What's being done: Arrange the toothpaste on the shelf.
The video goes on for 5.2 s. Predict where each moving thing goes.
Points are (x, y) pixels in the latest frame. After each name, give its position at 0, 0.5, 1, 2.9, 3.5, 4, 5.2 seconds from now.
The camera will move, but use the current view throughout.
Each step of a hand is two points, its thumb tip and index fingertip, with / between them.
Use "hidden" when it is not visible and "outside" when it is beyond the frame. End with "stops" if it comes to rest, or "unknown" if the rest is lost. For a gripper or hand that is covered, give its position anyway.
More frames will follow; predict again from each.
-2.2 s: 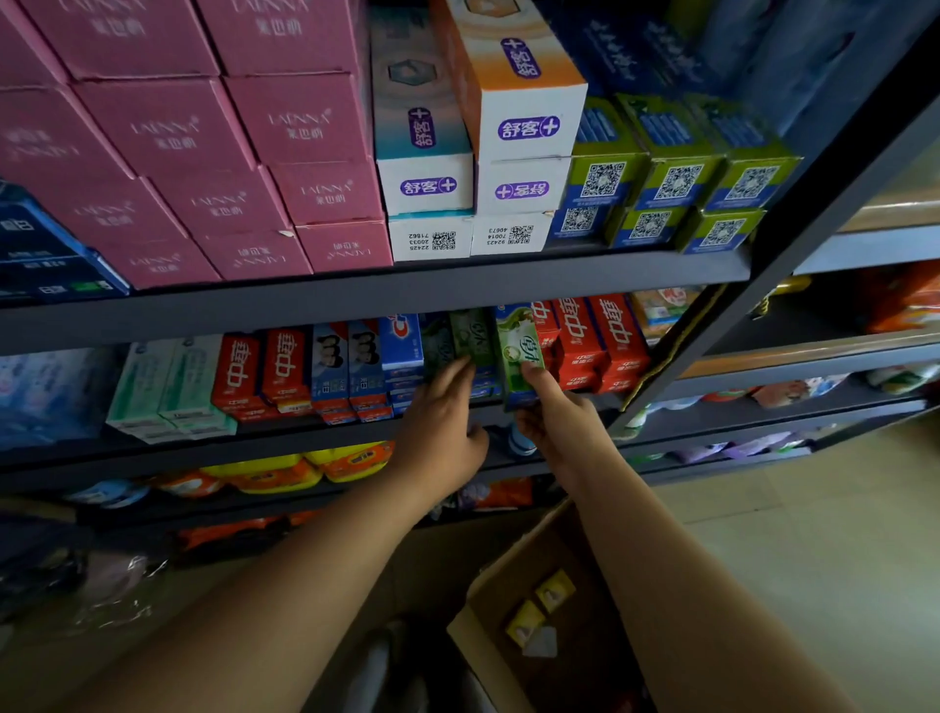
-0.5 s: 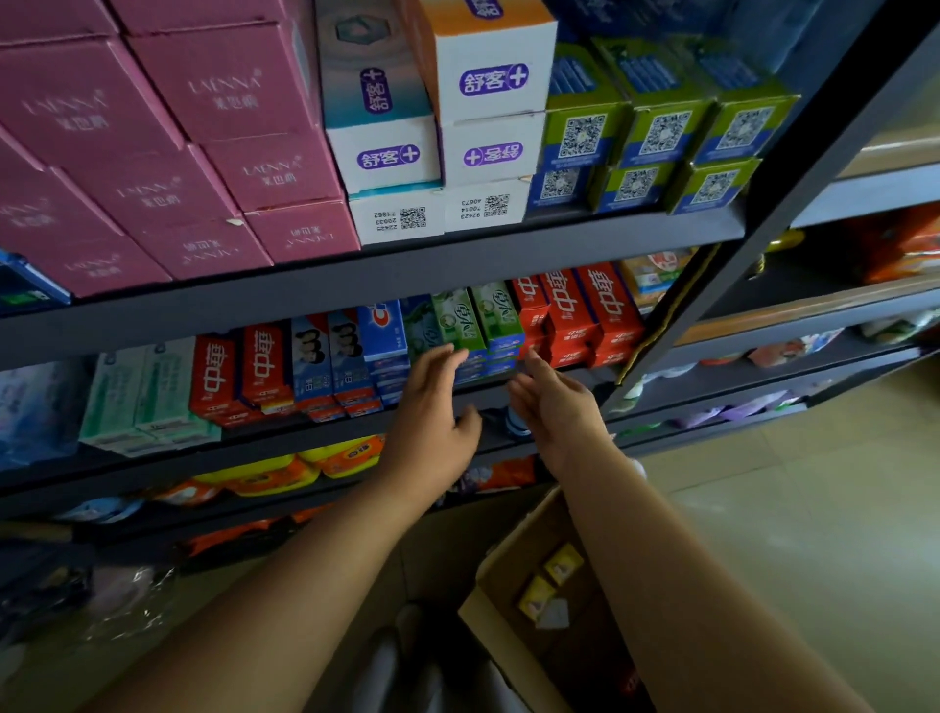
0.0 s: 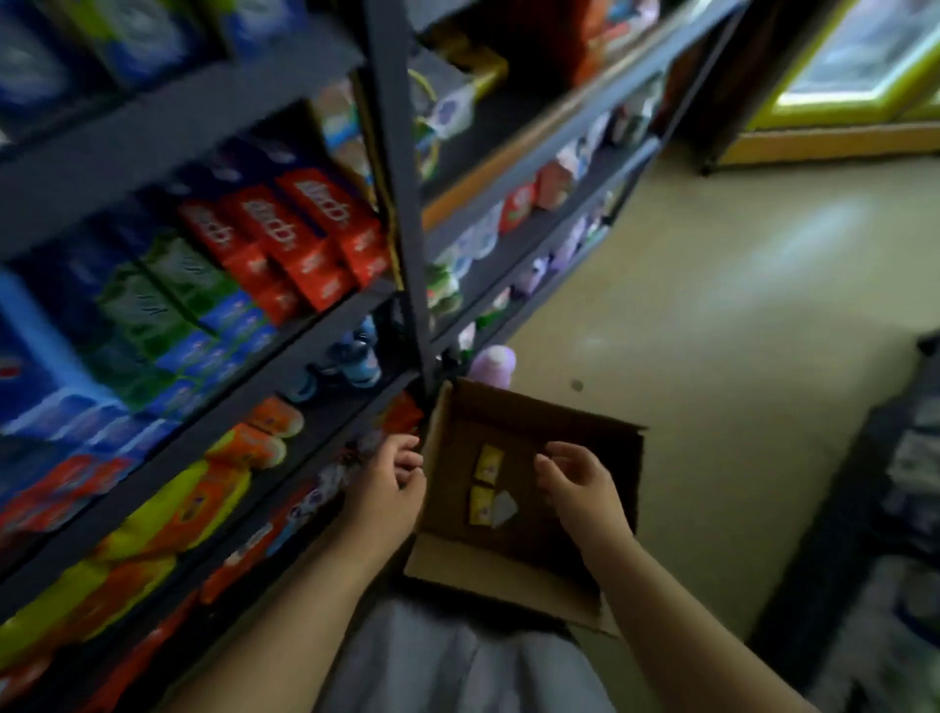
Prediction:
red and blue toothpaste box: hidden (578, 488) (578, 488) (578, 507) (563, 497) (535, 497) hidden
red and blue toothpaste box: hidden hidden hidden (573, 501) (542, 494) (518, 494) hidden
left hand: (417, 466)/(420, 440) (476, 500)/(479, 483) (544, 495)/(544, 489) (569, 511)/(567, 507) (544, 507)/(551, 499) (537, 503)/(540, 493) (552, 502)/(552, 504)
right hand: (534, 456)/(542, 447) (570, 531)/(578, 528) (578, 484)/(583, 481) (596, 515)/(582, 520) (563, 508)/(562, 506) (520, 505)/(527, 491) unknown

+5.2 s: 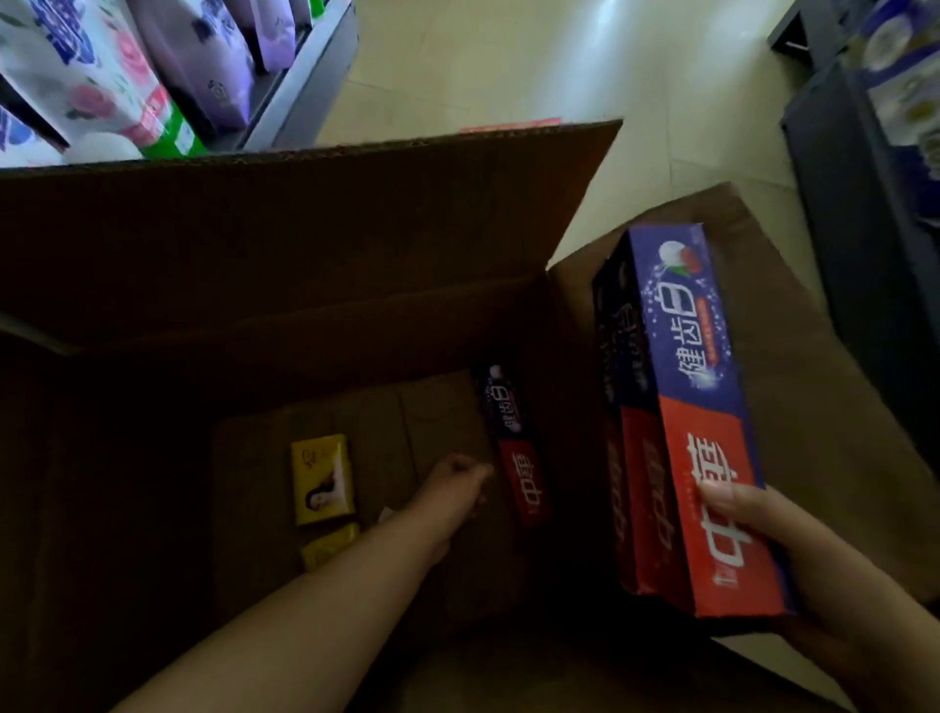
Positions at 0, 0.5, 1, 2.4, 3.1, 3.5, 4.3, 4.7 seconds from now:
left hand: (486, 464)/(487, 467) (534, 467)/(511, 473) (527, 468)/(518, 472) unknown

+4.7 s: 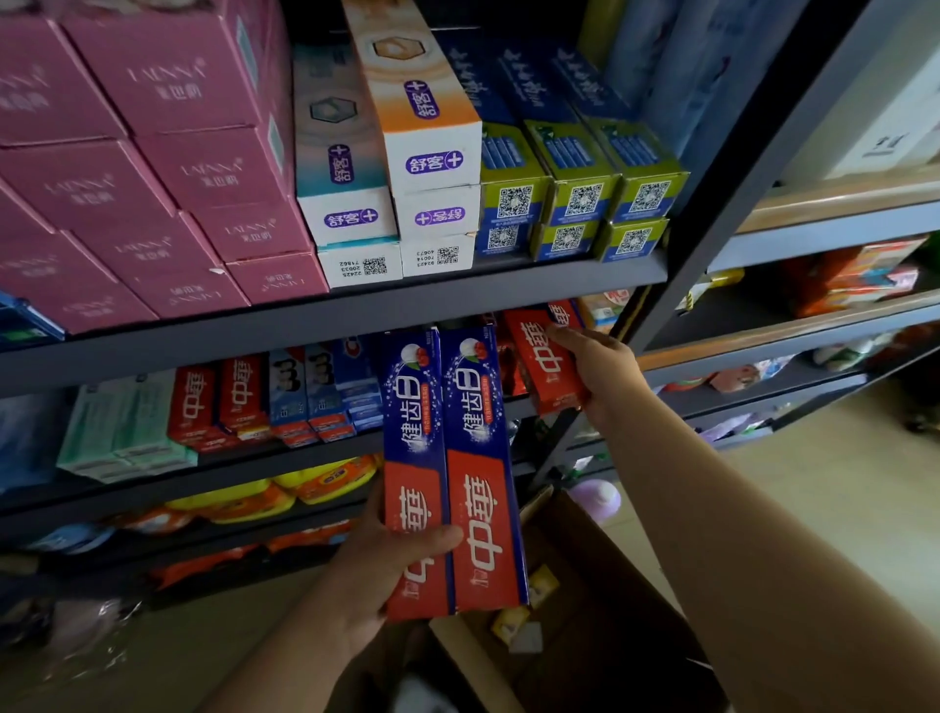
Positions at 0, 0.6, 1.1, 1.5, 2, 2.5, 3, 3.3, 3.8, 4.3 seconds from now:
red and blue toothpaste box: (545, 357) (533, 344) (537, 336) (531, 335) (533, 332) (534, 328) (534, 328) (534, 328) (534, 328) hidden
red and blue toothpaste box: (479, 465) (468, 448) (483, 451) (482, 451) (579, 409) (607, 355) (590, 346) (583, 331) (587, 323) (590, 323)
red and blue toothpaste box: (414, 470) (404, 460) (417, 461) (416, 460) (506, 417) (483, 410) (472, 417) (474, 414) (483, 403) (549, 357)
left hand: (479, 556)/(446, 478) (460, 565)/(438, 474) (484, 544)/(446, 477) (475, 532)/(440, 470) (563, 459)/(531, 412) (531, 442)/(500, 402) (517, 449)/(494, 413) (502, 418)/(491, 404) (504, 397)/(486, 392) (540, 343)/(532, 332)
right hand: (544, 330)/(556, 335) (544, 318)/(540, 312) (526, 353)/(529, 370) (534, 352)/(527, 373) (581, 486)/(571, 474) (599, 383)/(591, 392) (597, 372)/(581, 388) (587, 351)/(571, 364) (562, 350)/(554, 386) (553, 376)/(544, 389)

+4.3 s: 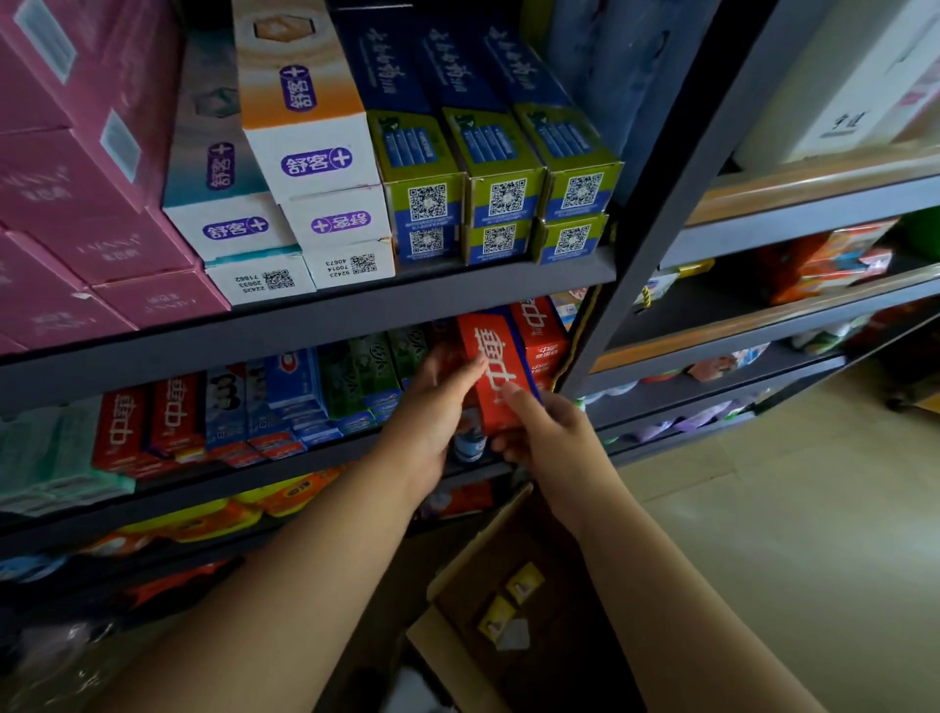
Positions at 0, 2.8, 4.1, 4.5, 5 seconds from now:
red and blue toothpaste box: (496, 365) hidden (501, 322) stops
yellow soap box: (524, 584) (519, 593) (730, 534) (803, 505) (855, 489)
yellow soap box: (496, 619) (495, 628) (623, 489) (694, 465) (729, 526)
left hand: (486, 351)/(480, 338) (500, 633)/(490, 619) (633, 491)/(632, 491) (726, 474)/(710, 459) (769, 541)/(782, 543)
right hand: (501, 386)/(492, 400) (517, 593)/(533, 585) (769, 550)/(745, 549) (878, 527)/(846, 515) outside

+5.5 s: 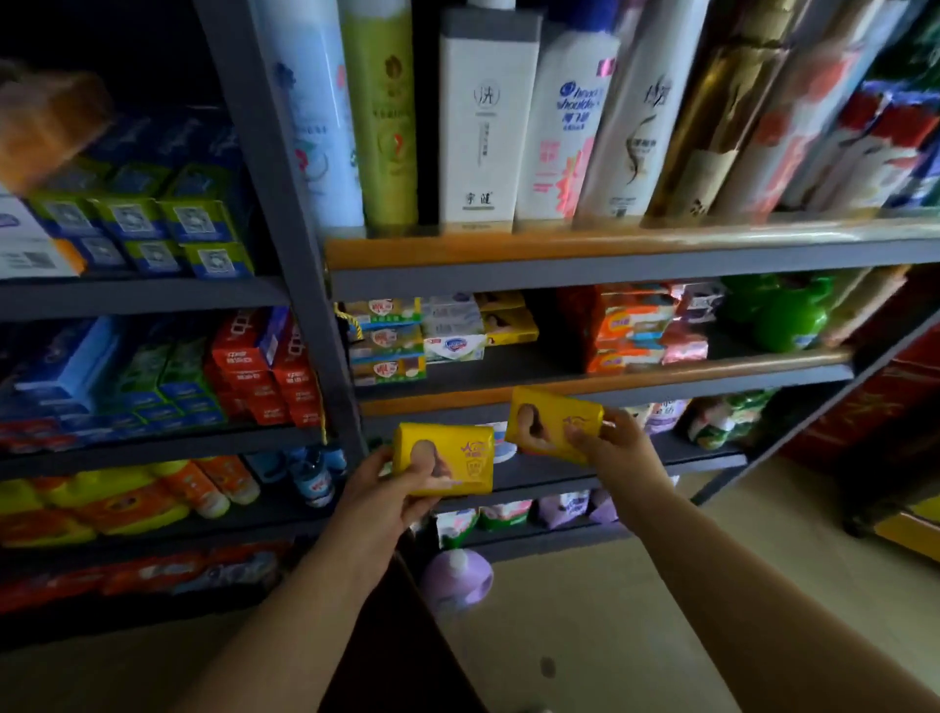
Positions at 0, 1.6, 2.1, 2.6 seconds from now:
yellow soap box: (555, 425) (535, 366) (517, 365) (516, 364)
yellow soap box: (444, 459) (530, 344) (516, 341) (516, 339)
left hand: (433, 458)/(432, 454) (515, 332)/(521, 346) (452, 396)/(457, 388) (439, 419)/(444, 410)
right hand: (566, 430)/(576, 420) (545, 351)/(538, 359) (521, 343)/(530, 351) (529, 347)/(536, 340)

